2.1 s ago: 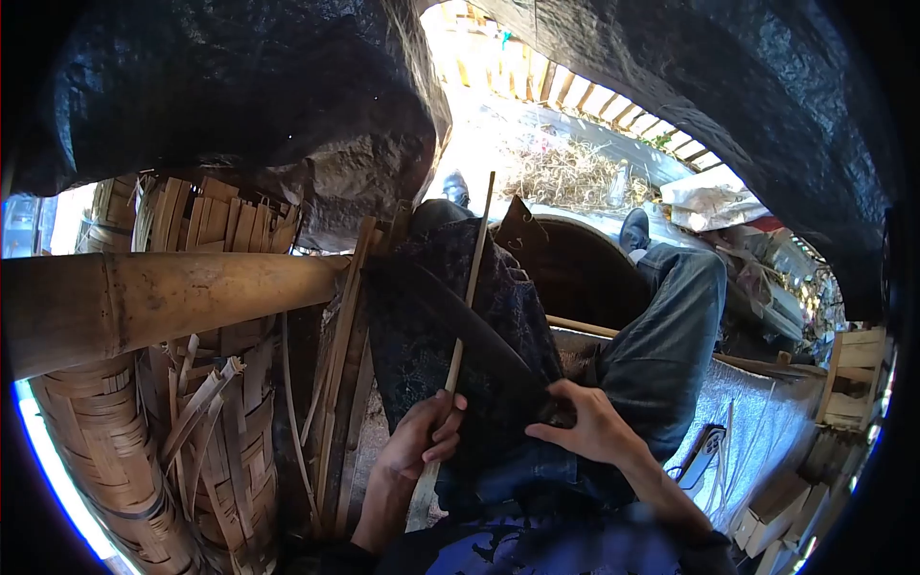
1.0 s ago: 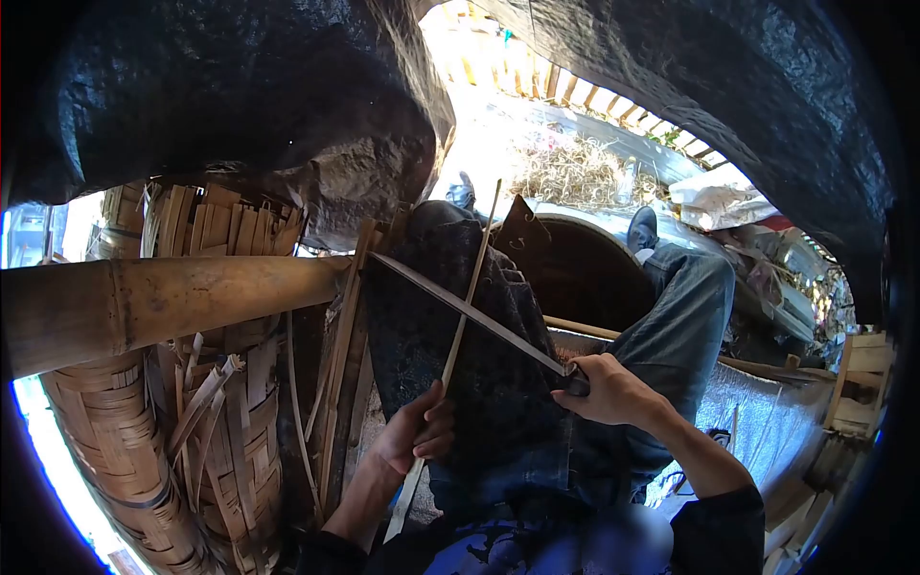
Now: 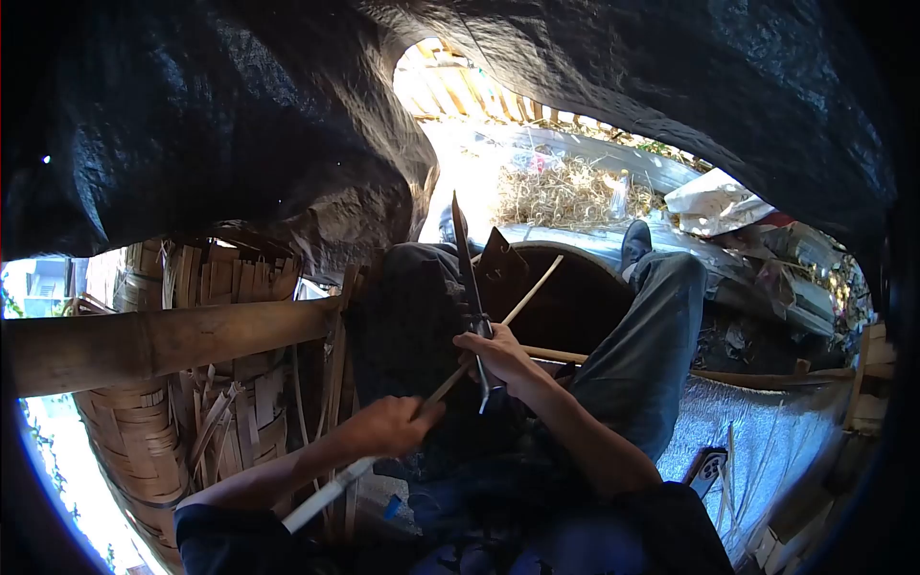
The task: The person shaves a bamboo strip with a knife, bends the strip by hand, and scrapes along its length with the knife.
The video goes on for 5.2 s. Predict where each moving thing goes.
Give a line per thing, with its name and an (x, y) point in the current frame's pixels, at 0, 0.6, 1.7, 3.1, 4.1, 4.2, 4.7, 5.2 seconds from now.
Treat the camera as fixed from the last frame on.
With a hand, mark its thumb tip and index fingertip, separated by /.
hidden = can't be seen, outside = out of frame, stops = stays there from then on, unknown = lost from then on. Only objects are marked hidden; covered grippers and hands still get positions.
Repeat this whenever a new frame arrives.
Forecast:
long thin bamboo strip: (427, 404) (357, 425) (324, 242) (389, 202) (390, 204) (389, 209) (377, 210) (371, 206)
long-bladed knife: (471, 292) (461, 287) (533, 266) (510, 254) (510, 251) (507, 264) (521, 240) (513, 238)
left hand: (440, 410)/(423, 420) (267, 482)/(279, 444) (208, 196)/(239, 255) (293, 150)/(282, 211) (298, 153)/(290, 211) (296, 149)/(289, 207) (288, 155)/(281, 210) (276, 142)/(279, 204)
right hand: (454, 337)/(462, 345) (445, 328)/(450, 336) (539, 357)/(551, 356) (545, 343)/(552, 338) (535, 348)/(543, 344) (534, 343)/(540, 341) (547, 330)/(550, 330) (542, 327)/(547, 327)

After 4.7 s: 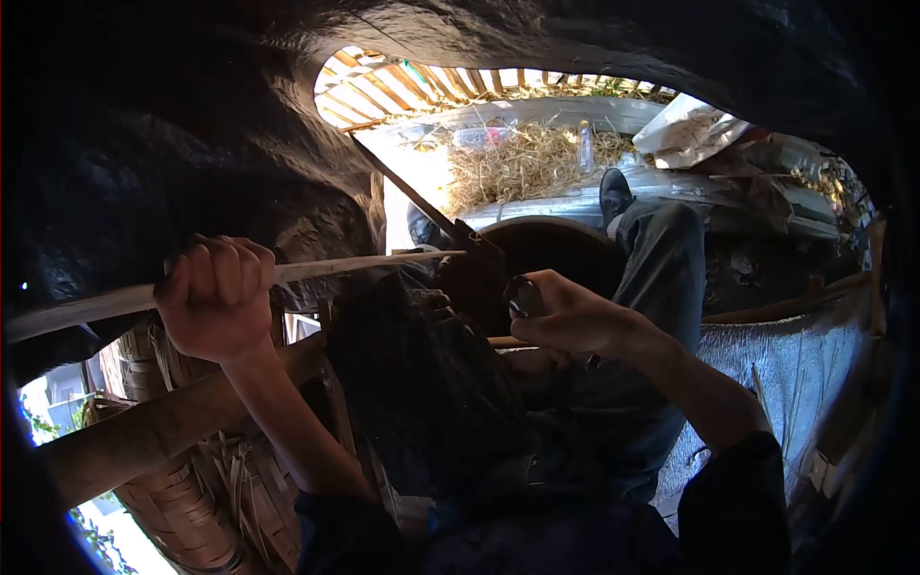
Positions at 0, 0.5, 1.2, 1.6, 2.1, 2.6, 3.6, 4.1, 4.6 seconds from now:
long thin bamboo strip: (282, 273) (278, 268) (268, 260) (268, 259) (247, 251) (220, 233) (253, 257) (215, 275) (216, 271)
long-bladed knife: (463, 241) (456, 241) (477, 276) (483, 261) (511, 218) (472, 250) (437, 251) (436, 237) (445, 277)
left hand: (176, 259)/(199, 302) (167, 246)/(195, 297) (166, 236)/(188, 286) (165, 236)/(186, 285) (134, 252)/(176, 248) (141, 248)/(185, 225) (213, 209)/(238, 267) (237, 224)/(254, 285) (239, 223)/(254, 283)
right hand: (515, 332)/(519, 330) (510, 329)/(516, 327) (514, 333)/(519, 333) (531, 316)/(539, 313) (538, 285)/(545, 281) (513, 347)/(520, 340) (489, 352)/(494, 343) (491, 343)/(497, 340) (499, 358)/(510, 359)

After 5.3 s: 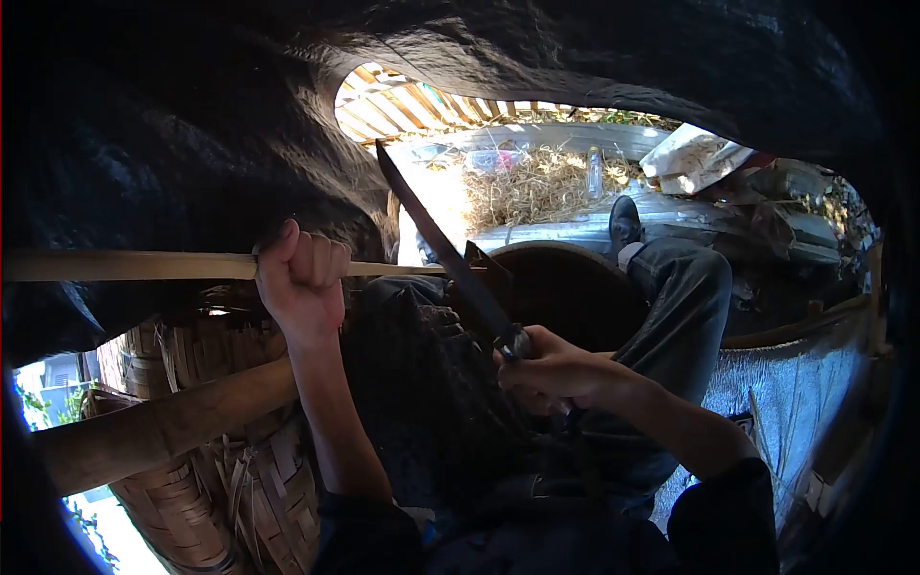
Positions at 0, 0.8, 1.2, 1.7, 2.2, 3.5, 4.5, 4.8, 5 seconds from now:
long thin bamboo strip: (247, 266) (250, 263) (245, 260) (246, 271) (243, 277) (245, 300) (261, 291) (276, 280) (273, 294)
long-bladed knife: (461, 275) (459, 291) (463, 294) (463, 282) (462, 275) (486, 256) (473, 231) (465, 252) (466, 259)
left hand: (279, 223)/(286, 283) (277, 223)/(285, 283) (276, 220)/(281, 280) (277, 225)/(284, 286) (276, 231)/(282, 291) (276, 253)/(286, 310) (229, 273)/(260, 313) (249, 264)/(265, 307) (259, 278)/(268, 313)
right hand: (506, 374)/(516, 368) (506, 370)/(514, 369) (510, 372)/(518, 373) (514, 369)/(517, 367) (515, 361)/(523, 359) (535, 329)/(540, 323) (516, 315)/(519, 307) (505, 341)/(515, 336) (510, 335)/(517, 326)

